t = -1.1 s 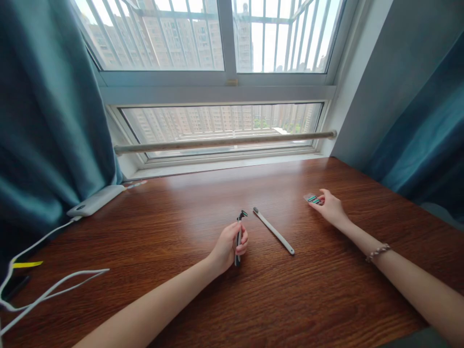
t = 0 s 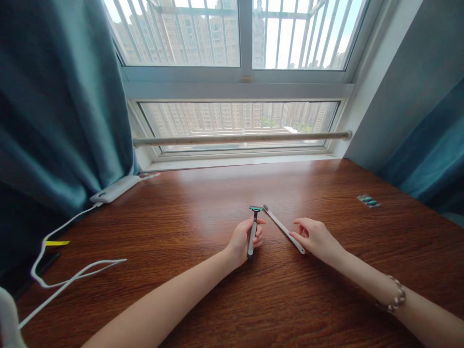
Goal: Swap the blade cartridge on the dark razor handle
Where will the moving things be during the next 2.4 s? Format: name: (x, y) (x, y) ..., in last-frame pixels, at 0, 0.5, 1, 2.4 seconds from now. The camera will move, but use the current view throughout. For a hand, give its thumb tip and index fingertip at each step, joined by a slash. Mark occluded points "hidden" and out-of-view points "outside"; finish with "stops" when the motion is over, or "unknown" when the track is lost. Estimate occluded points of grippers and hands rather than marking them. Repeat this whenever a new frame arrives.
dark razor with gray grip: (253, 232) (255, 231) (256, 230) (349, 201)
white toothbrush: (284, 229) (330, 203) (362, 202) (360, 200)
left hand: (257, 218)/(264, 224) (258, 219)/(265, 223) (260, 218)/(267, 222) (257, 239)/(258, 247)
right hand: (294, 230)/(294, 225) (334, 210)/(332, 211) (366, 208)/(365, 207) (352, 208)/(352, 209)

